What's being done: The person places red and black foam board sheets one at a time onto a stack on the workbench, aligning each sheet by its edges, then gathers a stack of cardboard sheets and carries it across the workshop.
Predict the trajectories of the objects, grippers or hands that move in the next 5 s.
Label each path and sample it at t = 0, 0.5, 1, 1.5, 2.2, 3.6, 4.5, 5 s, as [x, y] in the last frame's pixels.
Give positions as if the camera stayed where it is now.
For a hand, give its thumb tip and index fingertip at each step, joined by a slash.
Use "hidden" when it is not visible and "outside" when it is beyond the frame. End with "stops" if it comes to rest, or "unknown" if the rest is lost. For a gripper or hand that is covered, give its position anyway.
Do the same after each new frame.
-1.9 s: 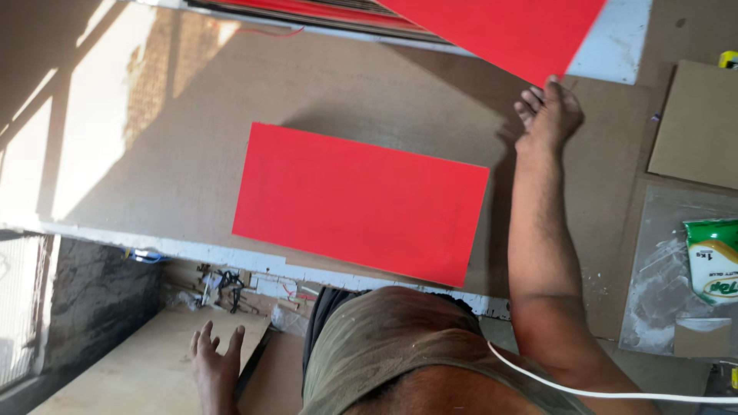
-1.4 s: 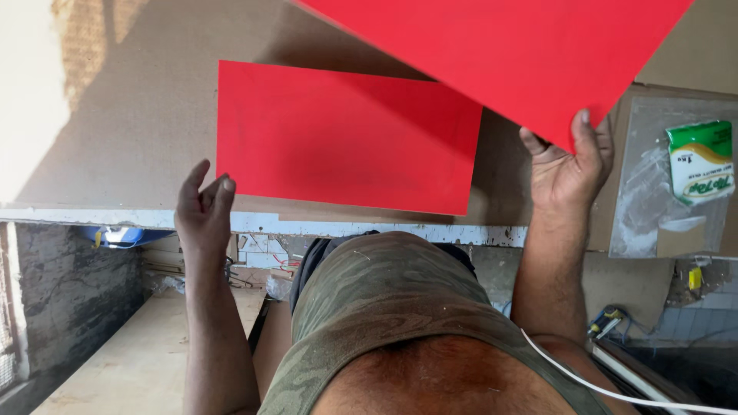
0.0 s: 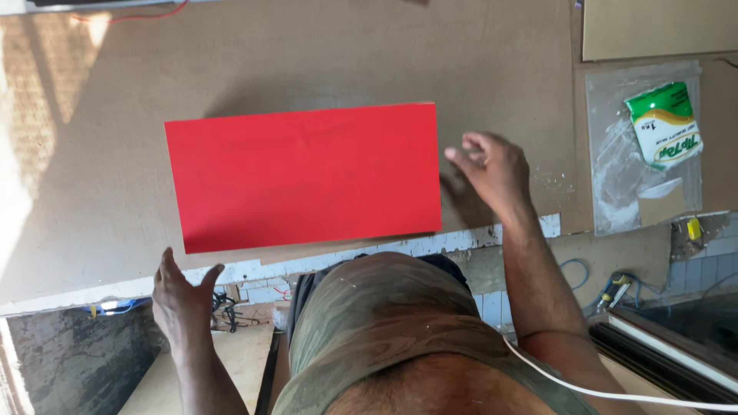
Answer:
red foam board sheet: hidden outside outside [394, 105] [252, 178] [300, 184] [301, 172] [300, 171]
left hand: [222, 270]/[165, 253] [230, 331]/[182, 343] [225, 268]/[182, 261] [153, 209]/[153, 178] [41, 266]/[22, 218] [244, 194]/[182, 122] [208, 225]/[178, 203] [208, 190]/[193, 176]
right hand: [449, 154]/[466, 139] outside [548, 44]/[535, 26] [573, 198]/[580, 169] [473, 220]/[487, 170] [434, 235]/[470, 219] [417, 209]/[456, 185] [356, 172]/[389, 116]

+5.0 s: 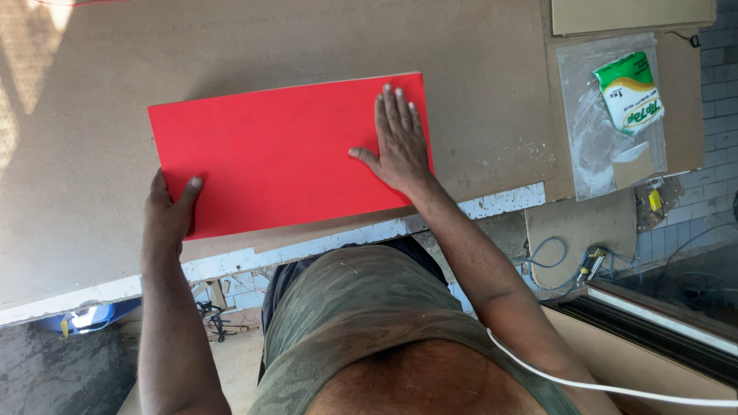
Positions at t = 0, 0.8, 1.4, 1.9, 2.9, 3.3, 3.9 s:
stack of red boards: [294, 157] [299, 153] [305, 149] [315, 151] [318, 139] [319, 140] [317, 134]
red foam board sheet: [294, 154] [297, 156] [305, 153] [316, 153] hidden hidden hidden
left hand: [198, 178]/[179, 166] [193, 179]/[182, 182] [194, 173]/[186, 181] [215, 184]/[218, 213] [244, 227]/[219, 203] [245, 222]/[216, 189] [244, 223]/[182, 165]
right hand: [352, 153]/[381, 94] [445, 96]/[404, 106] [422, 106]/[398, 119] [407, 82]/[390, 88] [444, 132]/[437, 68] [441, 129]/[444, 109] [429, 131]/[422, 104]

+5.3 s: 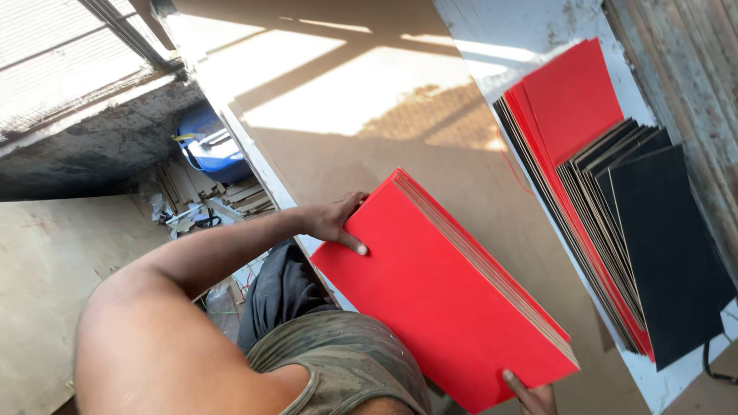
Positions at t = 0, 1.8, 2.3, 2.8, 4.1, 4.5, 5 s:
stack of red boards: [444, 294] outside hidden hidden hidden hidden hidden
black foam board sheet: [671, 254] [671, 254] [671, 254] [652, 239] [462, 310] [465, 315] [498, 312]
black foam board sheet: hidden hidden hidden hidden [601, 255] [619, 268] [565, 316]
left hand: [363, 253]/[375, 199] outside unknown
right hand: [504, 363]/[517, 343] [406, 246]/[420, 240] [556, 367]/[553, 361] [679, 356]/[670, 350] [704, 351]/[689, 350] [664, 368]/[658, 376] [559, 404]/[556, 375]

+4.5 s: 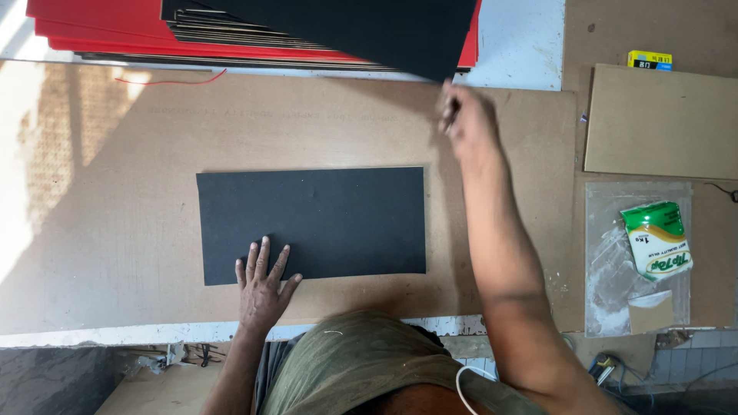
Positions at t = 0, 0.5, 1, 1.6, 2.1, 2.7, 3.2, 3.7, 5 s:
black foam board sheet: [312, 225] [249, 234] [249, 234] [249, 234] hidden hidden hidden hidden hidden
black foam board sheet: [363, 29] [350, 139] [299, 189] [312, 201] [311, 217] [307, 234] [310, 233] [310, 233] hidden
black foam board sheet: hidden hidden hidden hidden hidden hidden outside outside [313, 230]
left hand: [301, 277]/[286, 248] [330, 260]/[331, 236] [93, 229]/[121, 201] [237, 276]/[183, 241] [226, 290]/[199, 287] [223, 302]/[191, 291] [205, 319]/[139, 319] [197, 275]/[135, 264] [226, 298]/[186, 268]
right hand: [445, 82]/[449, 96] [373, 238]/[377, 202] [489, 208]/[450, 181] [421, 274]/[439, 263] [412, 275]/[427, 267] [414, 257]/[433, 241] [463, 10]/[467, 9] [459, 19]/[463, 24] [407, 295]/[436, 265]

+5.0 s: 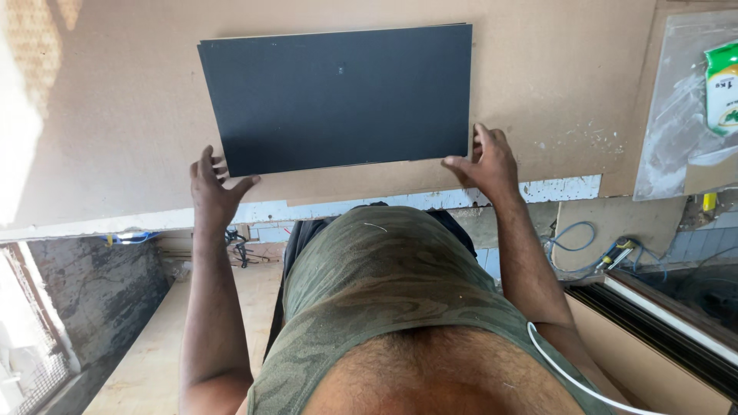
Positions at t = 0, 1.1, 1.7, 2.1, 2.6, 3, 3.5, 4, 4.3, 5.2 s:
black foam board sheet: hidden outside outside outside [290, 45] [337, 84] [330, 100] [332, 112] [339, 134] [339, 134]
left hand: [259, 176]/[211, 146] [298, 238]/[249, 242] [284, 222]/[246, 224] [353, 110]/[329, 85] [192, 72]/[185, 38] unknown
right hand: [446, 163]/[479, 129] outside outside [538, 63]/[523, 57] [506, 120]/[523, 84] [486, 120]/[489, 100] [443, 162]/[464, 135] [447, 161]/[464, 137] outside outside

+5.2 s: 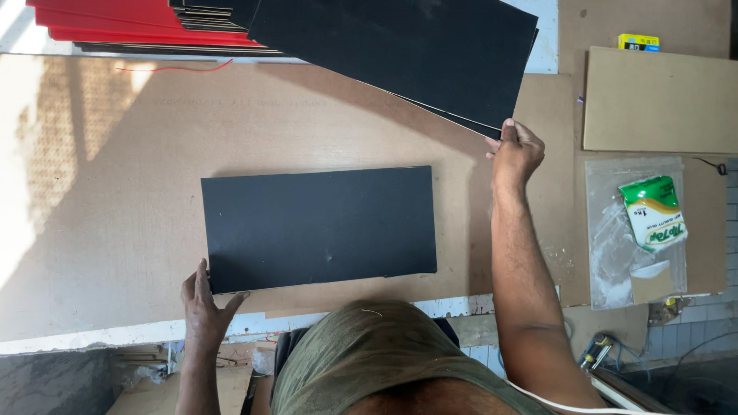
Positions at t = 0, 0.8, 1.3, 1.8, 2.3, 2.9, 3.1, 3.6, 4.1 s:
black foam board sheet: [398, 48] [383, 168] [327, 192] [323, 232] [334, 235] stops
black foam board sheet: hidden hidden hidden [382, 128] [382, 128] [506, 85] [498, 129] [356, 179] [297, 217]
left hand: [247, 296]/[201, 261] [208, 292]/[199, 254] [194, 281]/[196, 269] [231, 299]/[214, 282] [240, 307]/[221, 292] [239, 306]/[220, 291] [240, 306]/[216, 287] [254, 275]/[238, 222] [258, 207]/[249, 185]
right hand: [508, 119]/[501, 123] [546, 238]/[539, 228] [469, 257]/[463, 252] [421, 282]/[439, 265] [493, 170]/[522, 161] [642, 135]/[643, 112] [665, 176]/[660, 142] [434, 264]/[427, 249] [458, 263]/[466, 244]

